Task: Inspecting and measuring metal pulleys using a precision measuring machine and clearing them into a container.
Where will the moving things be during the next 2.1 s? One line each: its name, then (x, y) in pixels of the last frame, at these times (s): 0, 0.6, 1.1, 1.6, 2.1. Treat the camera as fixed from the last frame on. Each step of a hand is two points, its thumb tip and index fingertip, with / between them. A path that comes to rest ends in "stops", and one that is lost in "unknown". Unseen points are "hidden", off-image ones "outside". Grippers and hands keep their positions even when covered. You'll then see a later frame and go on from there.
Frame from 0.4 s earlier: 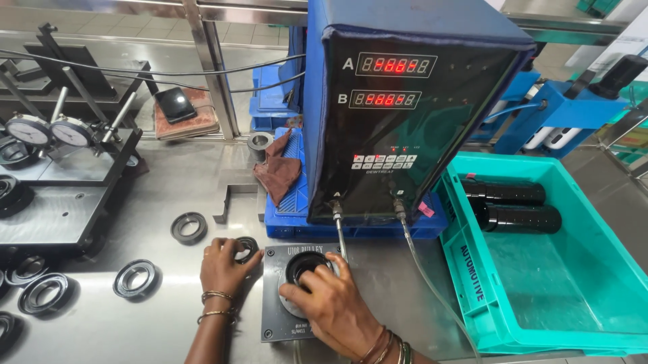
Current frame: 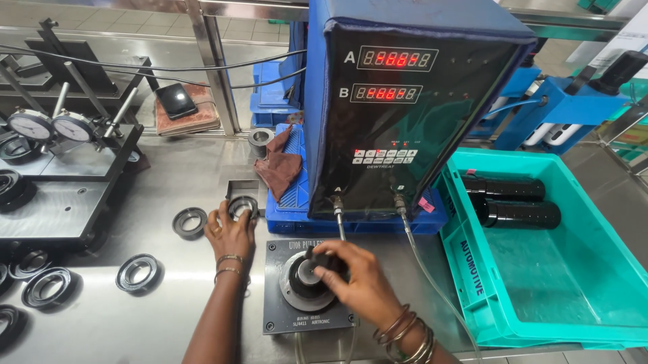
black metal pulley: (326, 265) (366, 248) (382, 247) (310, 273) (503, 191)
black metal pulley: (242, 209) (176, 261) stops
black metal pulley: hidden (308, 277) (315, 278) (240, 237) (242, 210)
left hand: (255, 224)/(250, 215) (198, 274)/(191, 264) (337, 297)/(317, 255) (263, 238)/(239, 233) (254, 225)/(250, 215)
right hand: (317, 274)/(318, 252) (363, 242)/(372, 239) (375, 244)/(390, 245) (294, 295)/(305, 284) (493, 193)/(493, 183)

